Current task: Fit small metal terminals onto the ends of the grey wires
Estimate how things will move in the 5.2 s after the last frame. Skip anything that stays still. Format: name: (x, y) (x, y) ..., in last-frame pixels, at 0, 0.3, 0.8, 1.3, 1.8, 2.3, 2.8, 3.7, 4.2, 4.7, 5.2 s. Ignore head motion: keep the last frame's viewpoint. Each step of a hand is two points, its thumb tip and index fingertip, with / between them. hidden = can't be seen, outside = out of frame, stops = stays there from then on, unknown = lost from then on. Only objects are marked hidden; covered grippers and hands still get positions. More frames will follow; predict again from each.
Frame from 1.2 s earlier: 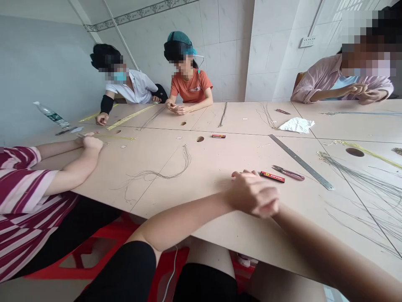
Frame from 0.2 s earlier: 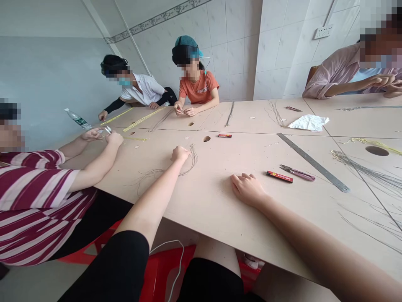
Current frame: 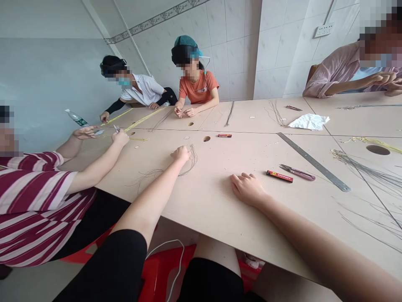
left hand: (189, 154)/(189, 155) (183, 152)/(185, 152) (189, 154)/(189, 154) (185, 151)/(184, 151) (189, 154)/(189, 153) (182, 153)/(183, 151) (189, 144)/(191, 143) (261, 166)/(263, 166) (264, 168)/(265, 168) (258, 162)/(258, 162) (270, 176)/(262, 176)
right hand: (234, 183)/(235, 184) (234, 183)/(235, 184) (234, 183)/(235, 184) (235, 183)/(235, 184) (234, 183)/(234, 184) (234, 183)/(234, 183) (235, 183)/(235, 184) (271, 172)/(264, 170) (268, 175)/(263, 178) (269, 174)/(268, 179) (270, 172)/(271, 178)

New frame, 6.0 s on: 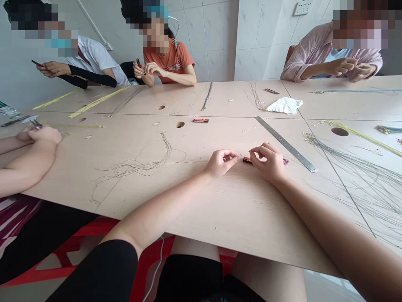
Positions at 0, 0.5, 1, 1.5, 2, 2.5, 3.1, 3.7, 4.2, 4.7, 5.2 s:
red and black lighter: (250, 160) (250, 160) (253, 151) (255, 157) (251, 155) (249, 155) (249, 155) (249, 154) (249, 154) (261, 147) (260, 149)
left hand: (242, 158)/(238, 161) (240, 156)/(236, 160) (238, 149)/(233, 154) (241, 151)/(238, 156) (243, 152)/(240, 157) (243, 153)/(240, 159) stops
right hand: (253, 152)/(251, 157) (250, 157)/(251, 157) (246, 152)/(249, 155) (251, 152)/(257, 162) (244, 159)/(251, 166) (244, 159)/(252, 166) (243, 158)/(252, 166) (245, 157)/(253, 165) (245, 157)/(252, 166) (246, 148)/(246, 155) (243, 149)/(244, 154)

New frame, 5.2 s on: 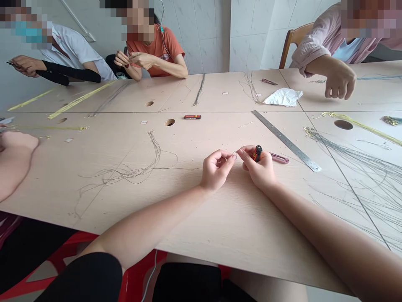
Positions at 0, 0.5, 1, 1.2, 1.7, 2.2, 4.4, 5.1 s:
red and black lighter: (258, 154) (242, 155) (242, 164) stops
small bundle of grey wires: (124, 173) (124, 173) (124, 173) (124, 173) (124, 173) (124, 173) (124, 173) (137, 168)
left hand: (237, 156)/(233, 163) (227, 148)/(222, 155) (231, 153)/(227, 161) (234, 157)/(230, 163) (234, 158)/(231, 165) (226, 156)/(231, 161) (226, 160)/(228, 155) (133, 183)/(143, 176)

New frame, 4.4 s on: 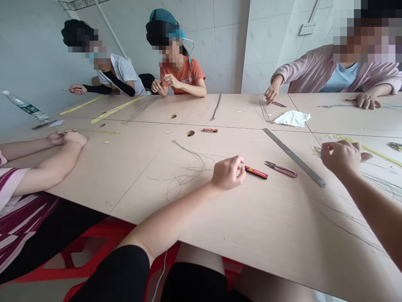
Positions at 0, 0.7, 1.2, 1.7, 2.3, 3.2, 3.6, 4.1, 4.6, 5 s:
small bundle of grey wires: (190, 172) (163, 170) (153, 167) (159, 165) (156, 172) (151, 173) stops
left hand: (241, 169)/(242, 165) (159, 182)/(166, 177) (156, 160)/(155, 161) (167, 162)/(166, 162) (162, 162)/(163, 164) (154, 154)/(157, 153) (153, 152)/(156, 153) (149, 144)/(151, 144) (149, 153)/(154, 152) (156, 129)/(158, 128)

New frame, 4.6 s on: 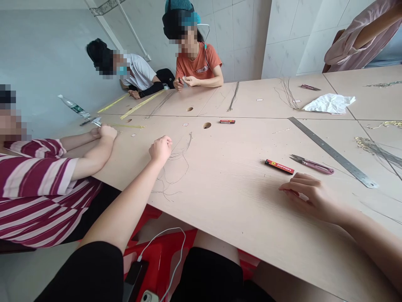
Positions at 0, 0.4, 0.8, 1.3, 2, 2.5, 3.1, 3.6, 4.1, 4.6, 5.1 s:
single thin grey wire: hidden hidden hidden (195, 157) (203, 157) (187, 160) (191, 167) (204, 158) (182, 158) (182, 156) (194, 145)
left hand: (169, 144)/(172, 143) (174, 120)/(175, 119) (185, 111)/(186, 109) (201, 121)/(203, 121) (193, 131)/(194, 134) (190, 130)/(192, 132) (196, 133)/(199, 134) (208, 140)/(210, 143) (217, 166)/(219, 168) (216, 164)/(215, 161) (222, 161)/(224, 165)

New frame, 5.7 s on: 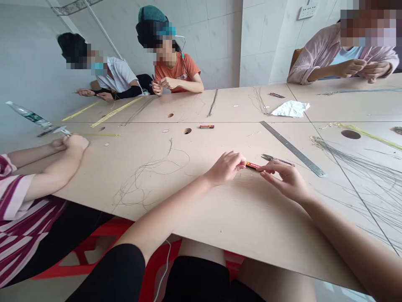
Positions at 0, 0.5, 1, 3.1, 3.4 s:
single thin grey wire: (187, 157) (191, 168) (193, 172) (195, 173) (198, 173)
left hand: (242, 164)/(241, 169) (251, 171)/(248, 175) (255, 177)/(248, 176) (247, 155)/(243, 159) (247, 156)/(243, 160)
right hand: (261, 173)/(256, 172) (257, 178)/(255, 183) (259, 172)/(260, 179) (259, 154)/(258, 171) (258, 154)/(257, 170)

